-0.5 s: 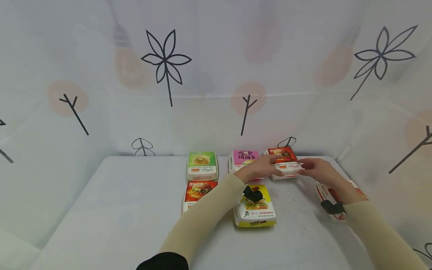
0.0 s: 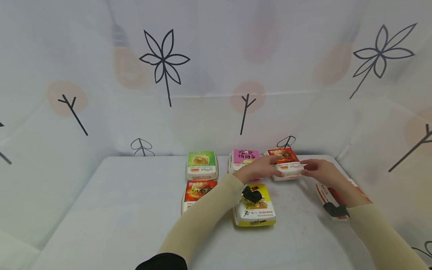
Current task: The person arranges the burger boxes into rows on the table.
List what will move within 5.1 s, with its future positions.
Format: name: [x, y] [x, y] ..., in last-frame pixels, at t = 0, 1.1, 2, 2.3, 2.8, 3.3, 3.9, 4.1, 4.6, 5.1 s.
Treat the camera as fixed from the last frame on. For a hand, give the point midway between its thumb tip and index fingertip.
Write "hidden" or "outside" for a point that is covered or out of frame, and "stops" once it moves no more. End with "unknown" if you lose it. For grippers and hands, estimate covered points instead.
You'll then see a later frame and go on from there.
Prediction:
red and white burger box: [340, 200] [345, 201] [331, 202] [322, 201] [312, 202] [311, 202] [308, 204] [308, 204] [306, 205] [305, 206]
left hand: [291, 167] [279, 162] [290, 167] [296, 175] [304, 190] [304, 194] [305, 196] [305, 197] [305, 199] [302, 195]
right hand: [307, 169] [355, 179] [349, 191] [337, 191] [327, 192] [326, 192] [322, 193] stops

